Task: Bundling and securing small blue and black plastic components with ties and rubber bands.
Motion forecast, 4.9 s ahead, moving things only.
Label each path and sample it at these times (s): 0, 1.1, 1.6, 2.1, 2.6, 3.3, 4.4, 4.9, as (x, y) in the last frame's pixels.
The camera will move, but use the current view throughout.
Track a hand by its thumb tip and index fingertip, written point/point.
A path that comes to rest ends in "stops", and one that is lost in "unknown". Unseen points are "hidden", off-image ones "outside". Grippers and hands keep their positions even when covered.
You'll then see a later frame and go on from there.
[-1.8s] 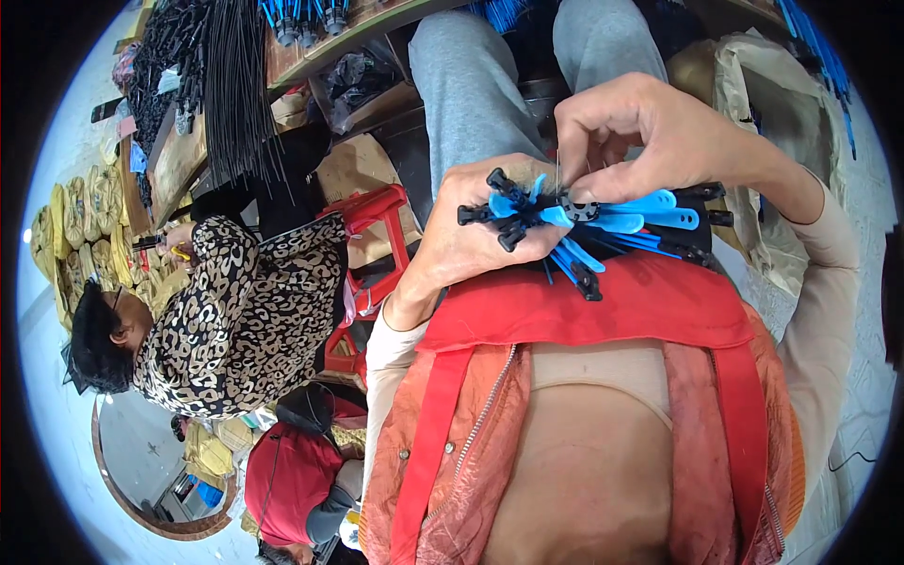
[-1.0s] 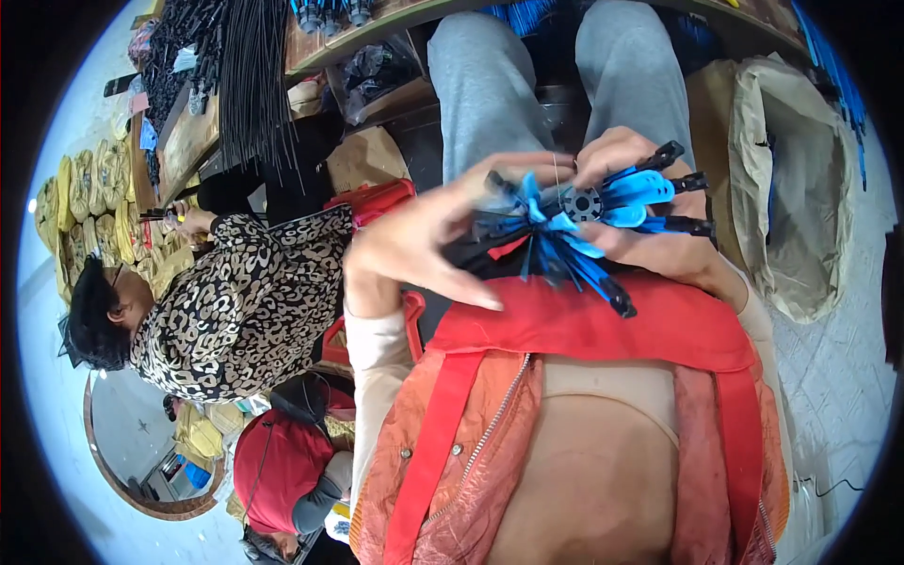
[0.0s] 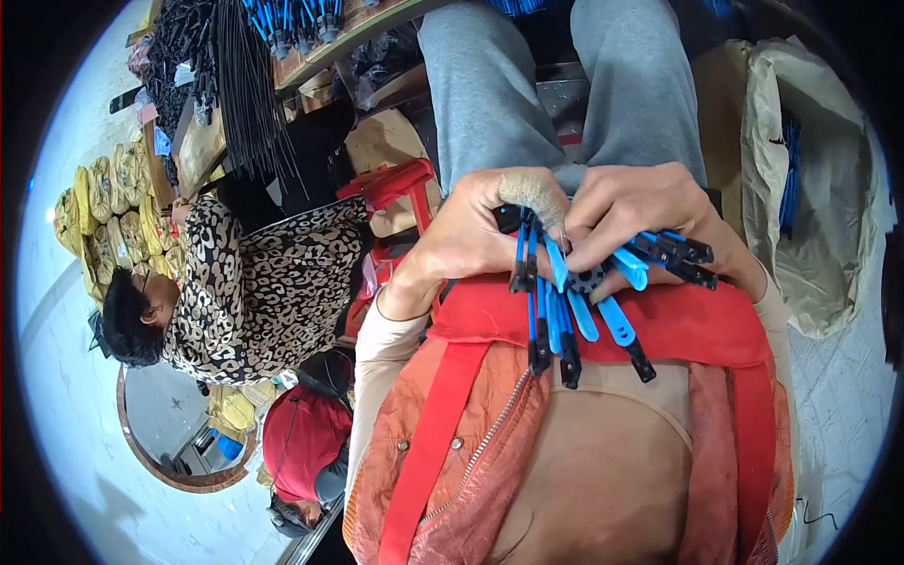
single blue umbrella rib assembly: (582, 282) (512, 109) (554, 192) (532, 191) (491, 110) (466, 70) (499, 176) (499, 161)
yellow-handled cutting pliers: hidden hidden hidden hidden hidden hidden (589, 182) (583, 164)
left hand: (561, 269)/(553, 236) (516, 134)/(479, 97) (563, 235)/(542, 152) (546, 193)/(520, 162) (506, 132)/(501, 116) (485, 89)/(484, 70) (542, 221)/(545, 163) (546, 194)/(554, 130)
right hand: (602, 296)/(583, 267) (508, 117)/(523, 56) (608, 147)/(567, 121) (556, 198)/(545, 181) (609, 145)/(616, 143) unknown

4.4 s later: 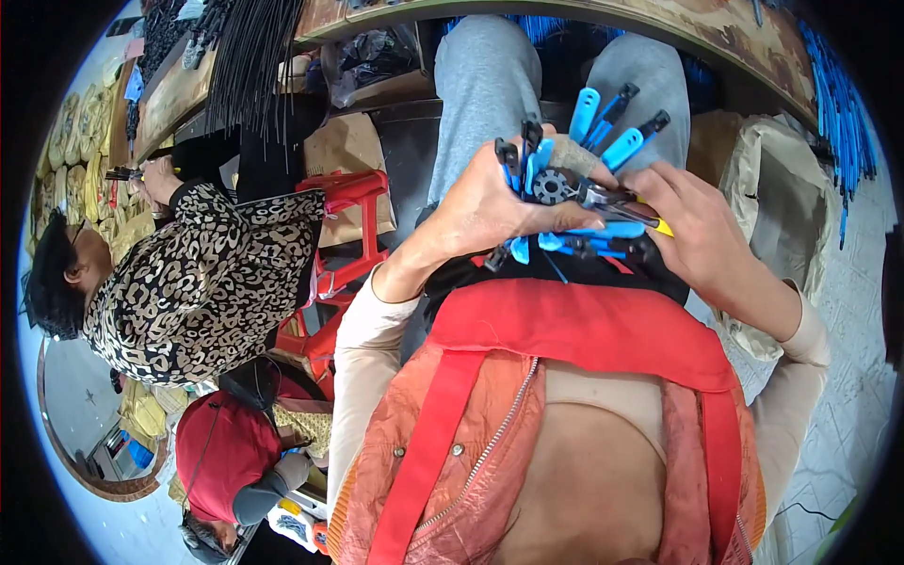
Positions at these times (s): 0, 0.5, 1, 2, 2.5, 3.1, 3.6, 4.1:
single blue umbrella rib assembly: (562, 191) (566, 178) (564, 185) (538, 202) (535, 198) (543, 191) outside outside
yellow-handled cutting pliers: (633, 212) (645, 198) (653, 202) (621, 240) (625, 232) (615, 212) (677, 22) (707, 41)
left hand: (593, 236)/(604, 189) (605, 214)/(616, 166) (595, 223)/(609, 172) (560, 243)/(583, 196) (564, 234)/(558, 198) (550, 218)/(557, 195) unknown
right hand: (651, 220)/(633, 182) (647, 231)/(655, 176) (668, 228)/(678, 181) (630, 289)/(611, 230) (616, 250)/(631, 267) (608, 238)/(625, 215) (679, 26)/(651, 52) (706, 69)/(685, 65)

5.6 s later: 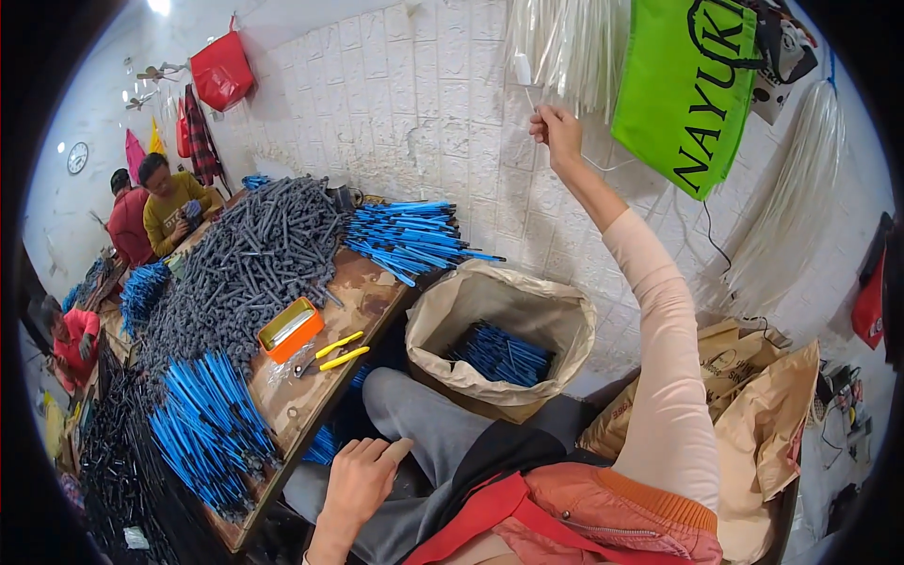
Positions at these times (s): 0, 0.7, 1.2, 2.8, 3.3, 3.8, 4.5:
white plastic tie strip: (531, 102) (315, 422) (289, 530) (211, 407) (202, 410) (190, 389) (209, 405)
bundle of blue umbrella ribs: (212, 428) (212, 428) (212, 428) (225, 419) (213, 421) (169, 366) (171, 377)
left hand: (394, 466)/(408, 446) (312, 462)/(324, 460) outside (199, 447)/(210, 449) (178, 453)/(187, 443) (123, 404)/(137, 400) (149, 406)/(154, 396)
right hand: (538, 108)/(533, 110) (407, 540)/(400, 534) (379, 404)/(387, 410) (248, 378)/(242, 385) (233, 387)/(224, 399) (191, 300)/(182, 311) (193, 329)/(182, 338)

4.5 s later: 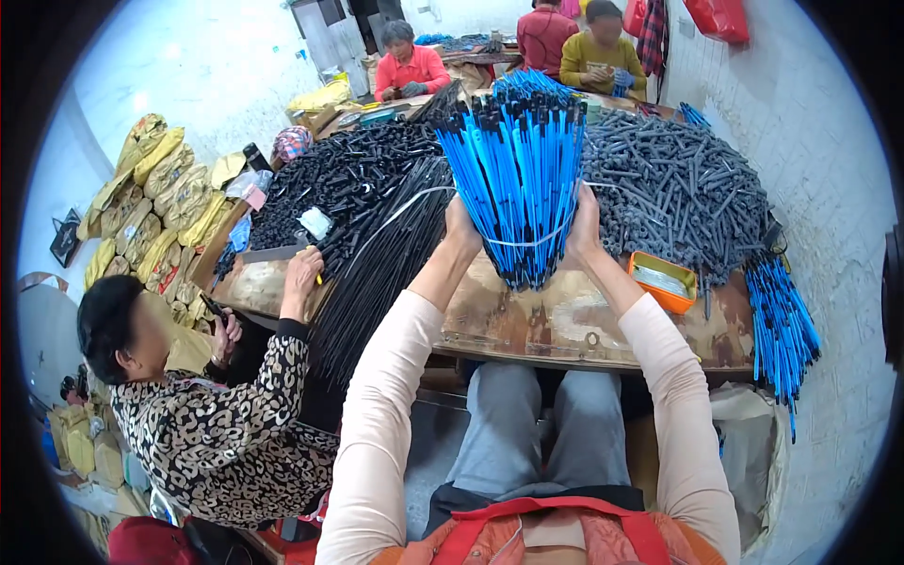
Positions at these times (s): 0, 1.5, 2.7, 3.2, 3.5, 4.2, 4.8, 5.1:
white plastic tie strip: (525, 243) (528, 507) (550, 466) (524, 470) (537, 524) (554, 470) stops
bundle of blue umbrella ribs: (517, 186) (527, 486) (538, 481) (539, 464) (566, 527) (527, 496) (520, 500) (520, 499)
left hand: (469, 182)/(483, 181) (525, 440)/(540, 438) (515, 434)/(514, 434) (509, 434)/(527, 430) (538, 510)/(557, 485) (533, 467)/(542, 462) (548, 456)/(548, 450) (547, 457)/(544, 453)
right hand: (580, 180)/(561, 173) (538, 493)/(542, 486) (613, 507)/(612, 517) (582, 476)/(581, 479) (513, 462)/(526, 449) (546, 439)/(555, 443) (563, 464)/(563, 472) (564, 467)/(566, 469)

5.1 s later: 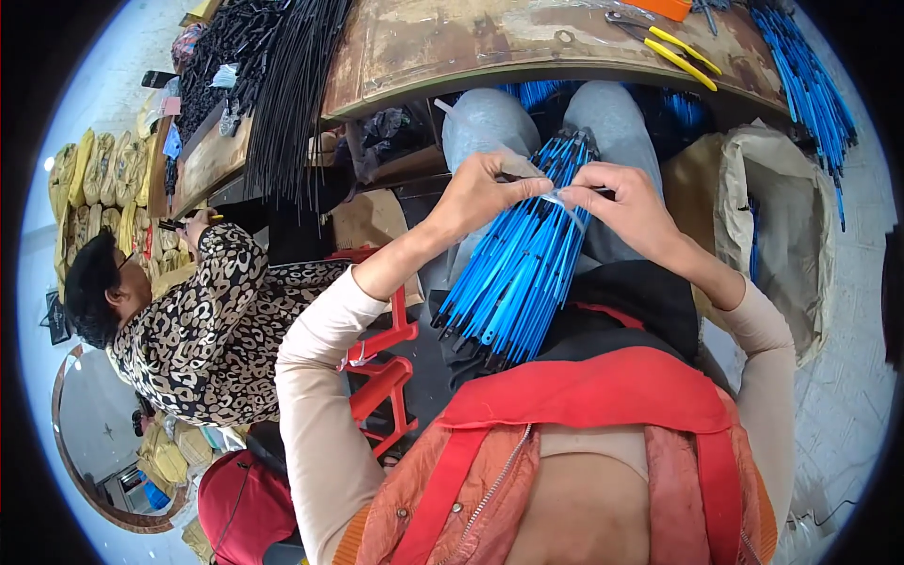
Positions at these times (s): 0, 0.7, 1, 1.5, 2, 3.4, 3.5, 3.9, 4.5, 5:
white plastic tie strip: (559, 201) (561, 206) (557, 199) (552, 206) (551, 194) (516, 170) (519, 172) (500, 174) (538, 207) (543, 207)
bundle of blue umbrella ribs: (523, 251) (523, 258) (524, 257) (520, 260) (517, 252) (484, 230) (485, 232) (482, 235) (507, 265) (510, 268)
left hand: (545, 189)/(542, 187) (553, 188)/(549, 182) (552, 187)/(548, 180) (539, 195)/(534, 186) (537, 178)/(547, 151) (439, 166)/(459, 147) (454, 173)/(473, 146) (458, 178)/(472, 139) (517, 202)/(513, 155) (528, 202)/(528, 190)
right hand: (571, 197)/(576, 203) (576, 200)/(581, 203) (576, 174)/(582, 180) (563, 234)/(555, 217) (550, 175)/(535, 160) (525, 163)/(516, 153) (530, 165)/(520, 154) (527, 167)/(516, 155) (535, 193)/(526, 181) (541, 202)/(531, 188)

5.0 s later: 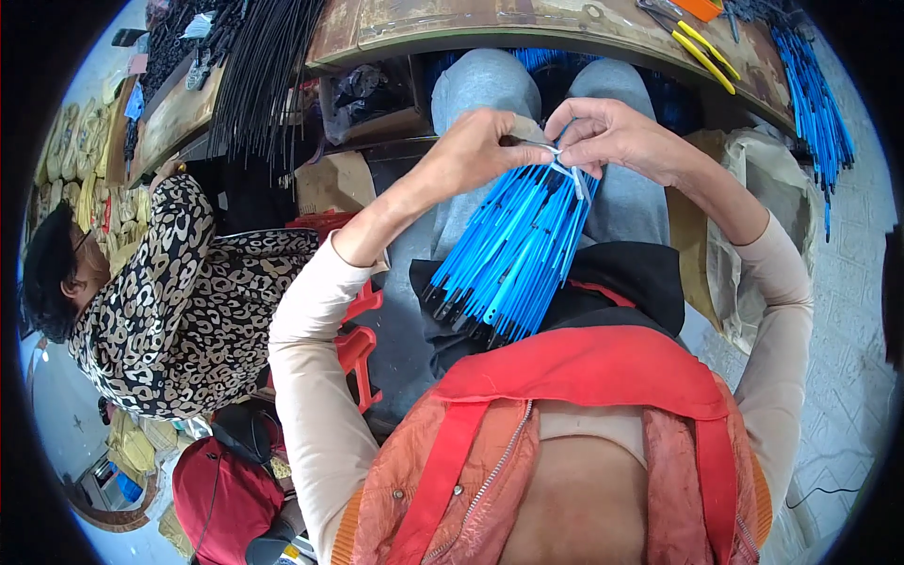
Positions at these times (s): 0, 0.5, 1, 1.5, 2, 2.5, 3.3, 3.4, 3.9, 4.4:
white plastic tie strip: (565, 167) (561, 168) (555, 158) (553, 179) (554, 135) (527, 153) (496, 61) (502, 72) (508, 81) (524, 152)
bundle of blue umbrella ribs: (520, 237) (513, 239) (520, 232) (518, 247) (517, 205) (492, 220) (465, 130) (470, 134) (472, 159) (492, 219)
left hand: (548, 159)/(544, 146) (540, 153)/(543, 152) (540, 131)/(543, 144) (537, 164)/(542, 158) (523, 135)/(518, 142) (516, 141)/(511, 138) (457, 73)/(459, 61) (464, 85)/(462, 73) (441, 31)/(472, 50) (445, 77)/(453, 108)
right hand: (567, 159)/(552, 143) (563, 163)/(559, 138) (559, 114)/(565, 126) (550, 117)/(564, 135) (548, 103)/(561, 103) (541, 146)/(533, 126) (540, 56)/(535, 49) (556, 81)/(551, 75) (544, 53)/(542, 78) (595, 133)/(597, 167)

